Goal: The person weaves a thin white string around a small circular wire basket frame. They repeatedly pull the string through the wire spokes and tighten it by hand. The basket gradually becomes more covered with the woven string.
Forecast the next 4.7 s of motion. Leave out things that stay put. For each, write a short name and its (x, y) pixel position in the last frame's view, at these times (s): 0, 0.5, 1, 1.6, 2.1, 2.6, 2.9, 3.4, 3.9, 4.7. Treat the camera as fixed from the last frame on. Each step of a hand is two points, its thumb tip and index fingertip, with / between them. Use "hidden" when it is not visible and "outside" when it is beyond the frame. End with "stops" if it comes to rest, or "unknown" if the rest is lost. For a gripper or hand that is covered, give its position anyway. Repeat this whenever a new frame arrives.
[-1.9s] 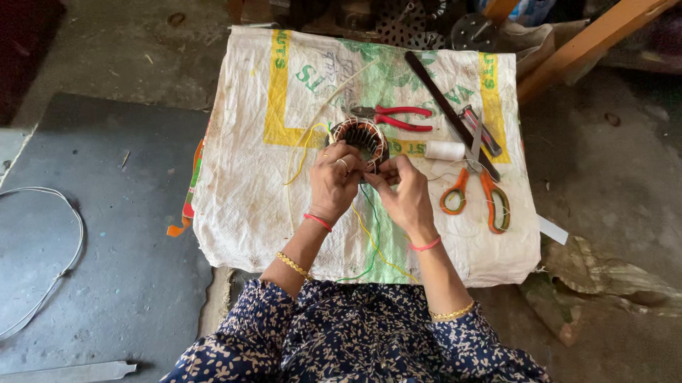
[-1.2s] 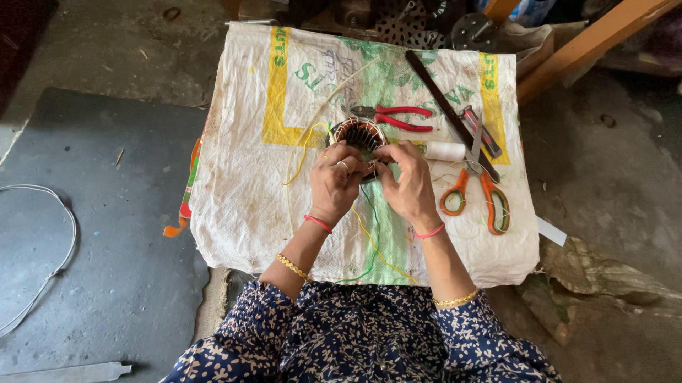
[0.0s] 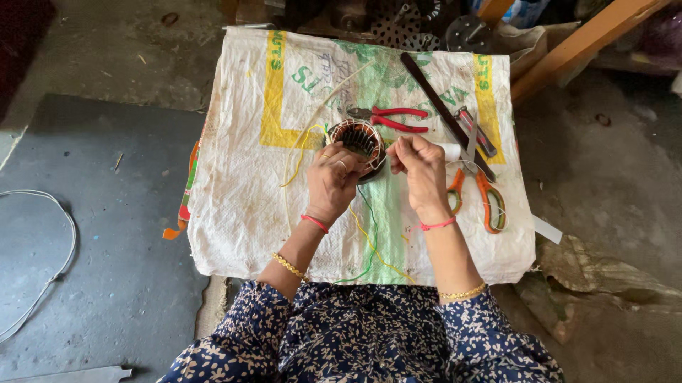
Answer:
thin white string: (383, 160) (371, 157) (367, 158) (365, 153) (370, 154) (368, 171) (369, 169) (373, 189) (386, 188) (369, 174)
right hand: (399, 140)/(391, 150) (371, 159)/(375, 160) (371, 159)/(377, 161) (371, 152)/(374, 152) (372, 145)/(378, 149) (375, 180)/(377, 180) (384, 182)/(391, 172) (387, 205)/(386, 204) (414, 203)/(408, 199) (371, 182)/(368, 188)

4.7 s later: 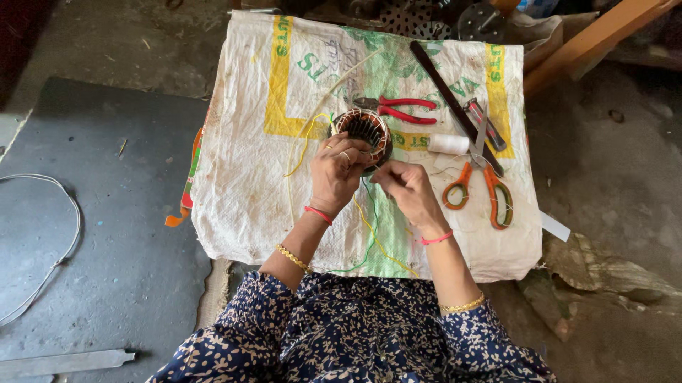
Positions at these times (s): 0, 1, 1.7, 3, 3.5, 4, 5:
thin white string: (375, 168) (382, 160) (369, 180) (383, 172) (387, 167) (389, 169) (364, 166)
left hand: (366, 160)/(367, 159) (368, 164)/(371, 154) (368, 168)/(381, 151) (366, 169)/(377, 161) (377, 167)/(379, 145) (368, 164)/(382, 155) (366, 165)/(378, 151)
right hand: (377, 176)/(373, 182) (399, 149)/(392, 161) (357, 197)/(361, 198) (398, 168)/(392, 177) (421, 142)/(413, 154) (421, 147)/(412, 158) (372, 165)/(367, 172)

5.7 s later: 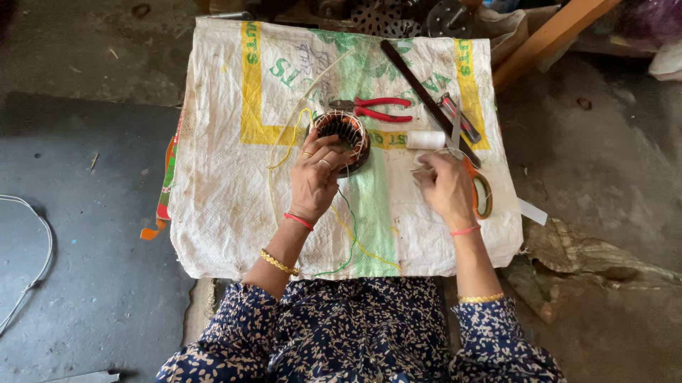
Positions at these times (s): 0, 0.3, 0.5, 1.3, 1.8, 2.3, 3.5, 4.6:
thin white string: (350, 169) (348, 171) (365, 175) (364, 182) (366, 178) (362, 180) (348, 166) (350, 161)
right hand: (419, 174)/(426, 164) (409, 173)/(412, 171) (398, 169)/(400, 170) (390, 183)/(389, 176) (382, 195)/(381, 189) (376, 193)/(375, 188) (355, 170)/(362, 148) (370, 135)/(365, 114)

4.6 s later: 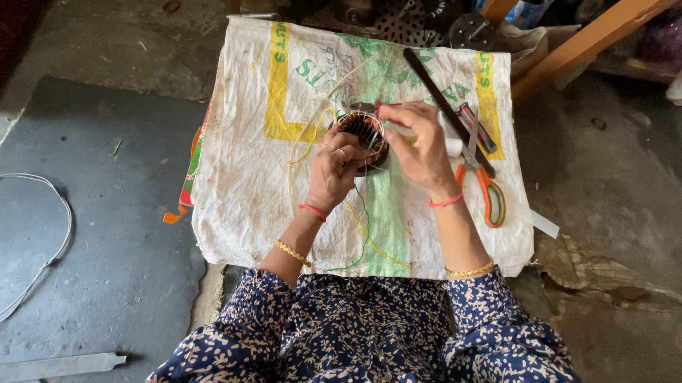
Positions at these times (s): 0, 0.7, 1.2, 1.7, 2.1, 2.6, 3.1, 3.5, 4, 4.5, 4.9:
thin white string: (372, 160) (374, 163) (372, 160) (371, 164) (373, 179) (423, 181) (530, 207) (383, 161) (452, 183) (379, 167) (377, 162)
right hand: (394, 135)/(391, 115) (404, 178)/(425, 146) (362, 190)/(385, 157) (363, 194)/(376, 166) (376, 202)/(378, 177) (477, 183)/(470, 178) (662, 198)/(672, 196) (404, 175)/(411, 155) (527, 209)/(510, 210) (384, 176)/(399, 158) (375, 167)/(378, 183)

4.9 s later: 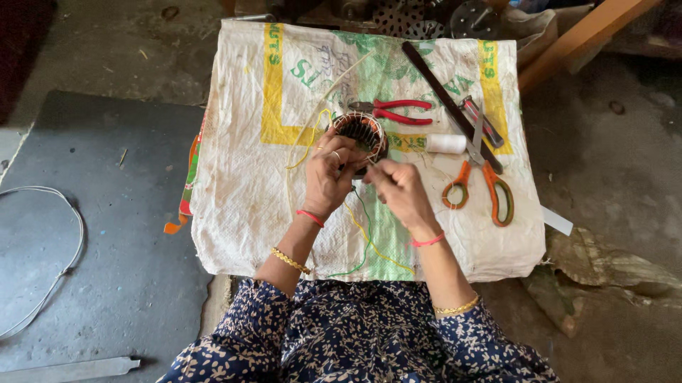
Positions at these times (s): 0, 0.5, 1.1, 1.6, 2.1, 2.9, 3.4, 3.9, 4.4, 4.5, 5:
round copper-wound wire basket frame: (357, 144) (358, 145) (357, 149) (368, 149) (368, 153) (365, 152) (367, 145) (364, 148) (360, 151) stops
thin white string: (371, 163) (373, 158) (367, 168) (357, 198) (371, 184) (372, 168) (357, 172) (371, 178) stops
left hand: (358, 162)/(363, 154) (373, 174)/(366, 159) (361, 169)/(366, 158) (359, 175)/(369, 162) (368, 182)/(373, 164) (373, 176)/(368, 167) (376, 169)/(365, 165) (367, 170)/(364, 168) stops
right hand: (368, 168)/(373, 184) (402, 113)/(395, 136) (380, 147)/(376, 171) (357, 207)/(361, 210) (376, 188)/(374, 201) (388, 147)/(384, 172) (366, 164)/(364, 180) (360, 238)/(377, 231) (464, 117)/(467, 111) (419, 133)/(413, 122) (414, 139)/(409, 138)

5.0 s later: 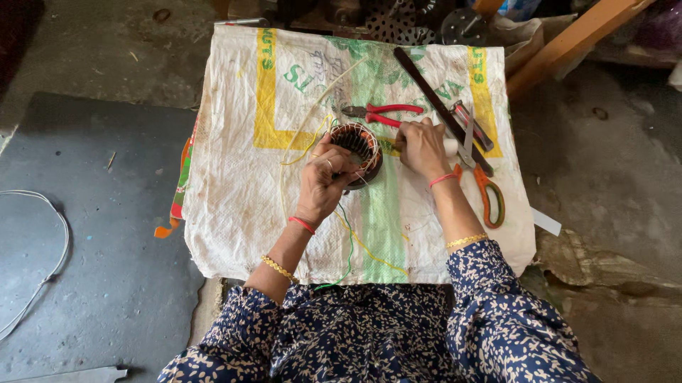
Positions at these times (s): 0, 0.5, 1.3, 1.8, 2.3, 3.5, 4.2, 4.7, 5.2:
thin white string: (363, 179) (385, 160) (375, 190) (371, 188) (357, 182) (353, 168) (492, 164) (369, 173) (367, 170)
right hand: (406, 144)/(402, 143) (408, 160)/(409, 155) (393, 198)/(397, 198) (387, 196)/(391, 197) (367, 191)/(370, 189) (357, 181)/(356, 166) (625, 189)/(659, 184) (431, 185)/(449, 154) (368, 202)/(381, 161)

